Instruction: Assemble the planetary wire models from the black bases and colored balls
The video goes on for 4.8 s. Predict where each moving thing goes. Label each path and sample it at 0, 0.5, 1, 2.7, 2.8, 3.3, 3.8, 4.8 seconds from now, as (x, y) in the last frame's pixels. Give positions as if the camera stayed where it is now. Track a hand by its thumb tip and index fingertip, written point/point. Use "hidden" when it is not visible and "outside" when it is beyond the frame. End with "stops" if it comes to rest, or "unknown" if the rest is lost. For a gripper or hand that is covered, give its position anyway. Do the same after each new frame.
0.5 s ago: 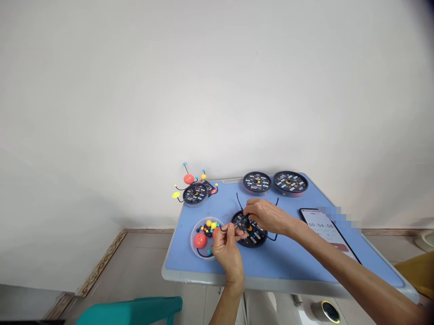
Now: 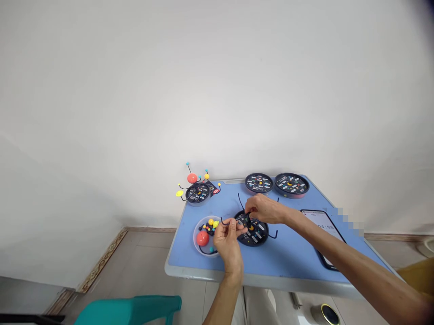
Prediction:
left hand: (234, 217)/(233, 221) (239, 220)/(237, 225) (242, 228)/(229, 219) (195, 261)/(201, 252) (195, 261)/(201, 253) (195, 235)/(198, 241) (194, 236)/(200, 240) (206, 230)/(210, 238)
right hand: (255, 214)/(249, 218) (255, 216)/(247, 219) (254, 219)/(247, 221) (210, 232)/(207, 233) (212, 227)/(211, 232) (210, 238)/(210, 238) (209, 234)/(207, 236) (221, 233)/(217, 220)

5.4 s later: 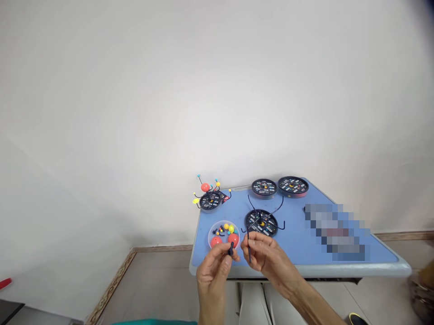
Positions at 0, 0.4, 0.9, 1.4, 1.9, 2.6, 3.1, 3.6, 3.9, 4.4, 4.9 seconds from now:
bent black wire arm: (248, 246) (252, 248) (255, 263) (271, 265) (302, 260) (291, 267) (286, 262) (247, 199) (251, 195) (247, 199) (247, 204)
small black connector sleeve: (231, 249) (231, 252) (247, 252) (261, 257) (269, 266) (271, 269) (274, 269) (251, 208) (254, 201) (256, 207) (256, 210)
left hand: (227, 256)/(228, 246) (232, 260)/(229, 251) (251, 252)/(254, 246) (264, 250)/(268, 267) (270, 269)/(267, 258) (272, 271)/(271, 266) (277, 275)/(274, 265) (258, 207)/(250, 208) (263, 198)/(256, 196) (257, 198)/(252, 202) (257, 202)/(253, 207)
right hand: (247, 238)/(245, 245) (249, 239)/(247, 245) (258, 267)/(260, 274) (277, 271)/(269, 257) (303, 258)/(297, 265) (295, 264)/(292, 276) (285, 256)/(283, 267) (244, 203)/(254, 210) (252, 193)/(257, 199) (261, 206)/(258, 209) (264, 210)/(260, 215)

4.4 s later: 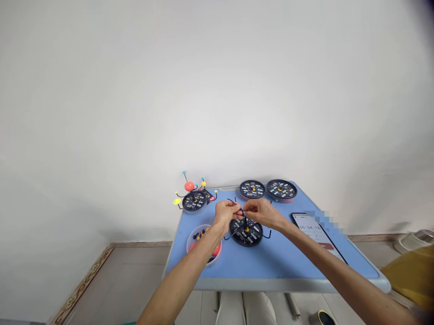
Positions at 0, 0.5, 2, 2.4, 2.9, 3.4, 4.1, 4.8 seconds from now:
bent black wire arm: (234, 203) (234, 207) (235, 213) stops
short bent black wire arm: hidden hidden hidden (206, 237) (204, 248) (241, 249) (245, 256) (249, 277)
small black connector sleeve: hidden hidden hidden hidden hidden hidden (203, 230) (230, 286)
left hand: (244, 203)/(239, 206) (245, 207)/(239, 212) (192, 247)/(196, 251) (196, 243)/(200, 231) (206, 246)/(209, 255) unknown

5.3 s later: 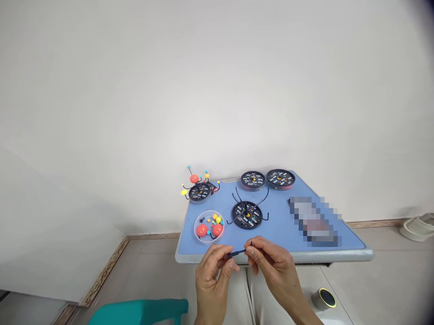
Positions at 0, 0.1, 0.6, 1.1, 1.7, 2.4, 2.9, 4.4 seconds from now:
short bent black wire arm: (245, 249) (246, 250) (249, 249) (244, 255) (249, 193) (247, 201) stops
small black connector sleeve: (233, 255) (233, 255) (237, 254) (237, 258) (245, 199) (246, 204) (247, 204) hidden
left hand: (232, 260)/(233, 249) (233, 260)/(235, 250) (236, 262)/(237, 249) (235, 260)/(240, 253) (237, 203)/(241, 198) (245, 205)/(248, 209) (246, 208)/(247, 203) (187, 239)/(192, 244)
right hand: (248, 246)/(247, 258) (248, 246)/(246, 258) (249, 247)/(244, 250) (245, 250)/(244, 265) (246, 192)/(250, 193) (248, 200)/(247, 200) (249, 199)/(249, 203) (207, 226)/(206, 228)

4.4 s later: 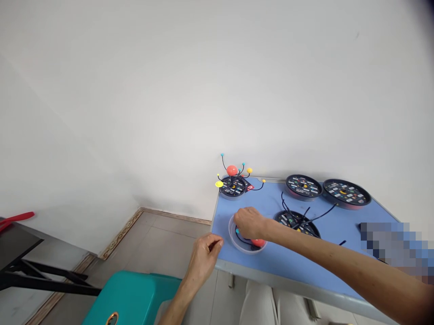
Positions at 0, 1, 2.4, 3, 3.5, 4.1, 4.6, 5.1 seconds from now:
long curved black wire arm: hidden (278, 203) (330, 276) (335, 267) (346, 270) (389, 288) (382, 286) outside
small black connector sleeve: hidden hidden hidden hidden hidden hidden (245, 211) (317, 292)
left hand: (222, 240)/(226, 246) (244, 233)/(248, 238) (245, 227)/(246, 230) (228, 217)/(234, 218) (228, 217)/(231, 222) (229, 216)/(230, 221) (244, 213)/(244, 214) (308, 288)/(306, 277)
right hand: (243, 229)/(240, 229) (286, 212)/(290, 219) (341, 264)/(323, 274) (339, 262)/(326, 278) (348, 263)/(333, 273) (394, 282)/(368, 290) (399, 295)/(381, 288) outside

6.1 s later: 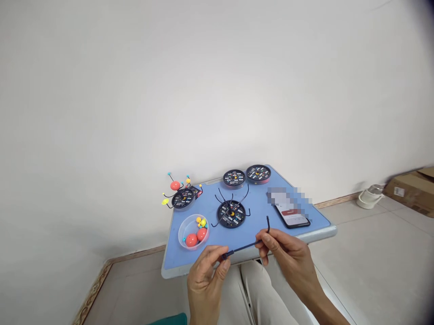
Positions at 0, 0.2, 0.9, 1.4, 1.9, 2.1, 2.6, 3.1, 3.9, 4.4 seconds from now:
long curved black wire arm: (256, 242) (253, 242) (257, 238) (255, 241) (253, 247) (254, 243) (258, 253) (257, 257) (254, 260) (261, 246)
small black connector sleeve: (227, 255) (227, 253) (228, 251) (229, 254) (230, 252) (231, 251) (229, 258) (227, 261) (224, 265) (221, 253)
left hand: (227, 262)/(226, 249) (227, 259)/(225, 248) (229, 256)/(229, 246) (228, 257)/(229, 248) (228, 253)/(229, 246) (230, 254)/(231, 245) (225, 261)/(231, 251) (226, 263)/(232, 261) (218, 270)/(226, 259) (219, 255)/(225, 250)
right hand: (262, 234)/(257, 242) (259, 232)/(254, 240) (251, 240)/(248, 239) (247, 243)/(246, 250) (246, 249)/(242, 251) (249, 244)/(244, 245) (249, 255)/(247, 256) (253, 263)/(249, 264) (248, 256)/(245, 265) (250, 247)/(250, 249)

